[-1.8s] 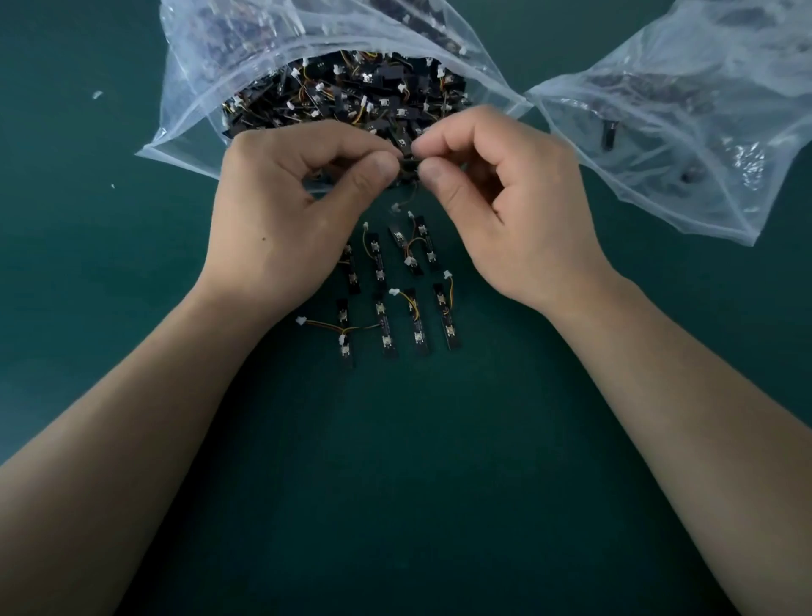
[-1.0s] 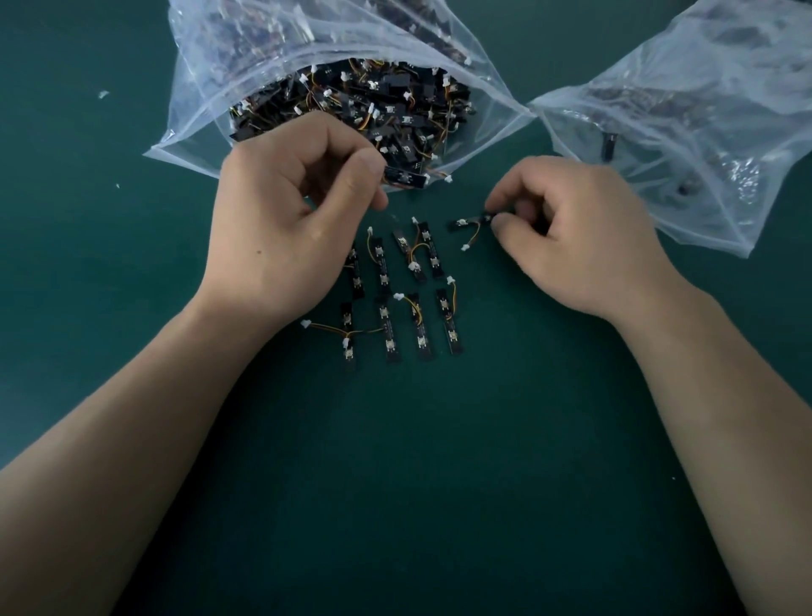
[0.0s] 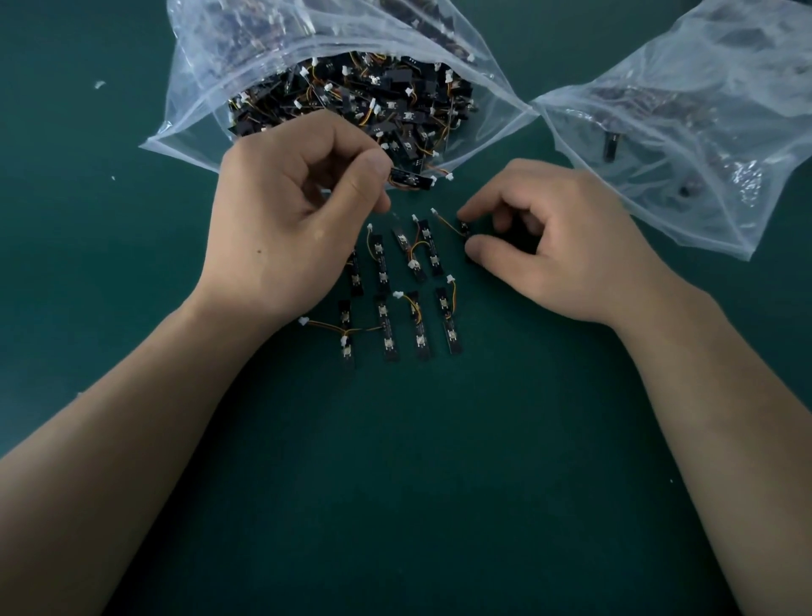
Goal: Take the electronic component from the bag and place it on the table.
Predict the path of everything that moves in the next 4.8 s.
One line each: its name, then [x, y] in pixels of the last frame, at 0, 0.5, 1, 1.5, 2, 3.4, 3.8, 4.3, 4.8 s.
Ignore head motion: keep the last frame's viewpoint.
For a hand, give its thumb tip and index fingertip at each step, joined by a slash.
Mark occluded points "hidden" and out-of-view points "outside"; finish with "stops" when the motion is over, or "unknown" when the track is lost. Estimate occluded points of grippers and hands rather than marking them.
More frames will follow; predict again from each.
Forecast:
small black circuit strip with wire: [410, 179] [413, 184] [435, 191] [426, 211] [429, 173] [415, 202] [452, 183] [477, 295] [480, 307]
left hand: [371, 155]/[376, 186] [376, 159]/[381, 189] [399, 171]/[403, 177] [401, 177]/[406, 164] [397, 166]/[391, 178] [384, 164]/[408, 155] [370, 155]/[397, 144] [348, 159]/[385, 157] [343, 145]/[377, 150]
right hand: [469, 240]/[460, 218] [465, 237]/[454, 219] [489, 193]/[467, 174] [450, 227]/[445, 216] [461, 172]/[470, 187] [446, 213]/[441, 205] [475, 198]/[471, 213] [499, 301]/[513, 315] [495, 296]/[512, 319]

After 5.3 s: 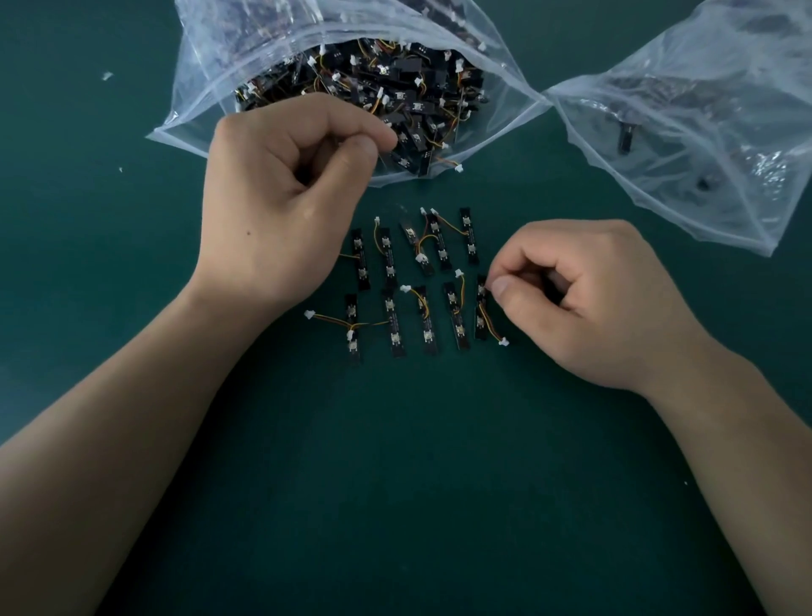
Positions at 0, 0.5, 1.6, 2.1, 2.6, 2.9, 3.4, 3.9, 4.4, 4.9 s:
bunch of black wired circuit strips: [407, 283] [407, 283] [407, 283] [407, 283] [407, 283] [407, 283] [428, 281] [434, 279] [455, 289] [447, 329]
left hand: [352, 139]/[386, 144] [356, 140]/[389, 145] [315, 172]/[300, 197] [321, 196]/[333, 147] [302, 189]/[331, 149] [329, 213]/[317, 237] [371, 238]/[417, 251] [390, 243]/[433, 251] [346, 293]/[407, 270] [382, 335]/[430, 279]
right hand: [500, 280]/[499, 300] [488, 287]/[497, 295] [519, 235]/[522, 240] [518, 236]/[521, 242] [518, 239]/[520, 242] [512, 232]/[505, 236] [501, 231]/[479, 214] [462, 279]/[431, 234] [515, 237]/[533, 275] [466, 301]/[492, 319]

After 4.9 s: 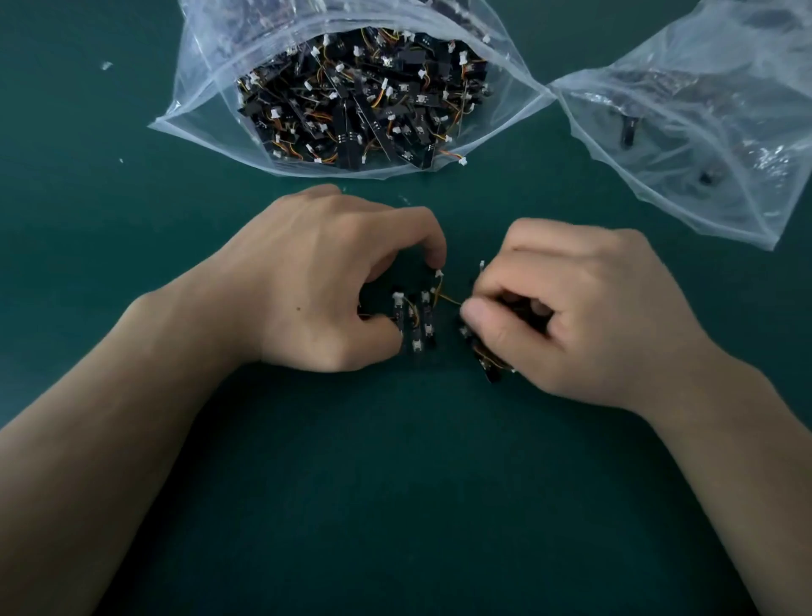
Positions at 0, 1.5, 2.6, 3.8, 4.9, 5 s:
bunch of black wired circuit strips: [452, 320] [439, 312] [478, 299] [476, 268] [468, 265] [468, 268]
left hand: [388, 326]/[435, 270] [381, 313]/[426, 282] [434, 302]/[443, 279] [425, 270]/[439, 208] [515, 338]/[451, 227] [499, 304]/[455, 234]
right hand: [471, 292]/[496, 311] [494, 258]/[483, 268] [419, 329]/[480, 259] [446, 278]/[454, 234] [523, 277]/[477, 205] [521, 274]/[470, 220]

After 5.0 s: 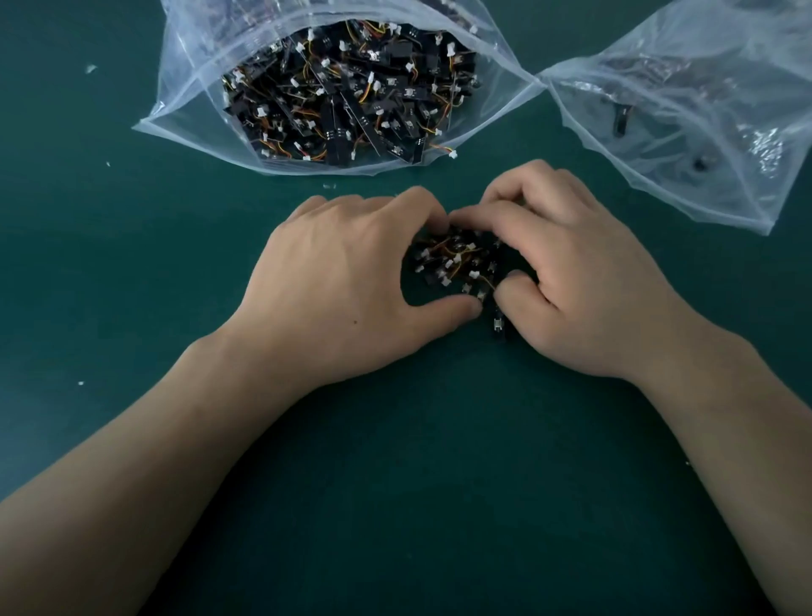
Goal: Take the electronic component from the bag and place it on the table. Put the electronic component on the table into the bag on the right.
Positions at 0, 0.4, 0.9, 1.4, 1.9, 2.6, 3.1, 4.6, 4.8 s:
bunch of black wired circuit strips: [461, 263] [470, 257] [481, 261] [478, 239] [467, 242] [647, 121] [632, 129] [615, 117] [629, 109]
mostly empty clear zip bag: [700, 108] [700, 108] [700, 108] [700, 108] [700, 108] [700, 108] [723, 89] [719, 97] [719, 95]
left hand: [493, 298]/[447, 229] [506, 330]/[457, 241] [442, 264]/[441, 252] [443, 254]/[427, 188] [424, 263]/[441, 195] [424, 249]/[439, 191] [427, 251]/[443, 200] [426, 256]/[446, 242] [426, 255]/[446, 241]
right hand: [514, 267]/[462, 214] [497, 260]/[463, 227] [467, 267]/[463, 242] [477, 247]/[480, 242] [477, 251]/[494, 257] [647, 142]/[660, 142] [652, 156]/[636, 161] [606, 154]/[634, 130] [613, 154]/[637, 137]

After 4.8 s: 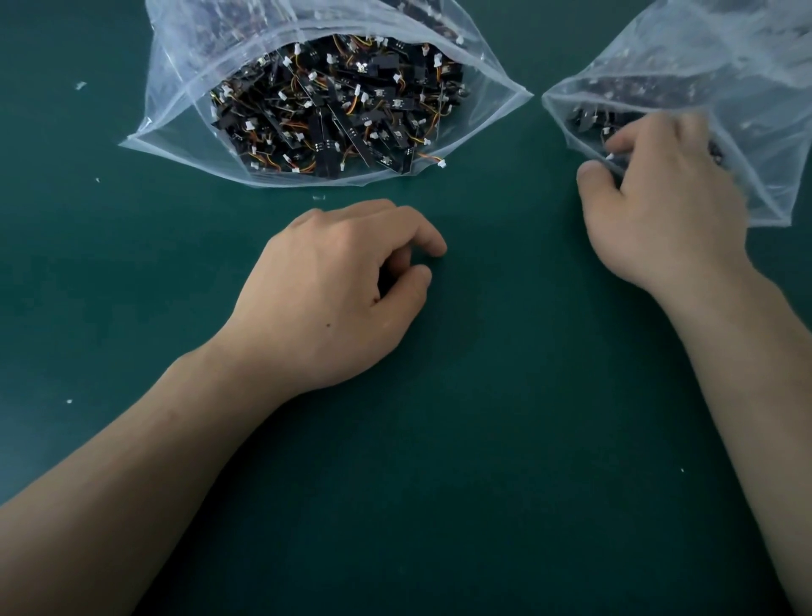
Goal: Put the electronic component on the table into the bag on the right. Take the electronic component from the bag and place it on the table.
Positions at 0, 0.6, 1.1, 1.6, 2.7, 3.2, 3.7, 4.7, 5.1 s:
small black circuit strip with wire: hidden hidden hidden hidden [373, 274] [398, 276] [436, 293] [408, 213] [413, 247]
small black circuit strip with wire: hidden hidden hidden hidden hidden [356, 220] [350, 224] [347, 233] [346, 237]
small black circuit strip with wire: hidden hidden hidden [418, 162] [411, 194] stops
left hand: [415, 265]/[435, 251] [372, 223]/[340, 176] [360, 212]/[336, 146] [369, 230]/[389, 210] [335, 221]/[359, 210] [331, 221]/[349, 185] [325, 231]/[342, 197] [329, 243]/[352, 242] [338, 235]/[352, 212]
right hand: [601, 160]/[625, 143] [521, 178]/[519, 159] [399, 221]/[406, 152] [417, 222]/[413, 189] [402, 263]/[404, 260] [426, 260]/[435, 267] [446, 262]/[427, 267] [447, 210]/[452, 217] [405, 268]/[414, 226]

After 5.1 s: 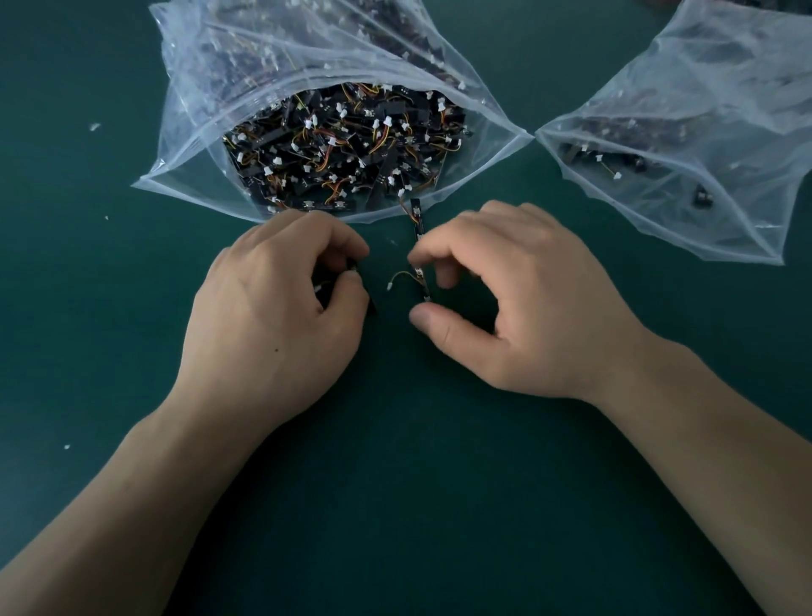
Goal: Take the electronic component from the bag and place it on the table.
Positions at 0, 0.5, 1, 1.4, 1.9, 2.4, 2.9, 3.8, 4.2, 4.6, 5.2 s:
small black circuit strip with wire: [422, 285] [420, 279] [407, 288] [407, 285] [403, 291] [403, 293] [406, 285] [392, 273] stops
small black circuit strip with wire: [355, 274] [369, 280] [388, 284] [390, 284] [386, 287] [389, 290] [383, 279] [377, 280] stops
small black circuit strip with wire: [417, 220] [417, 220] [415, 231] [421, 232] [415, 245] [417, 241] [420, 224] [439, 247] [444, 249] [427, 266] [425, 268]
left hand: [348, 273]/[362, 250] [365, 294]/[369, 258] [386, 296]/[391, 260] [387, 296]/[390, 282] [370, 285]/[376, 287] [369, 264]/[373, 273] [376, 286]/[375, 254] [403, 293]/[383, 253] [405, 301]/[386, 251] stops
right hand: [415, 306]/[423, 263] [404, 305]/[423, 254] [395, 308]/[407, 259] [398, 308]/[409, 251] [400, 310]/[397, 263] [397, 309]/[405, 261] [402, 297]/[411, 240] [440, 273]/[445, 232] [457, 266]/[434, 236] [426, 288]/[423, 256] [434, 287]/[424, 255]

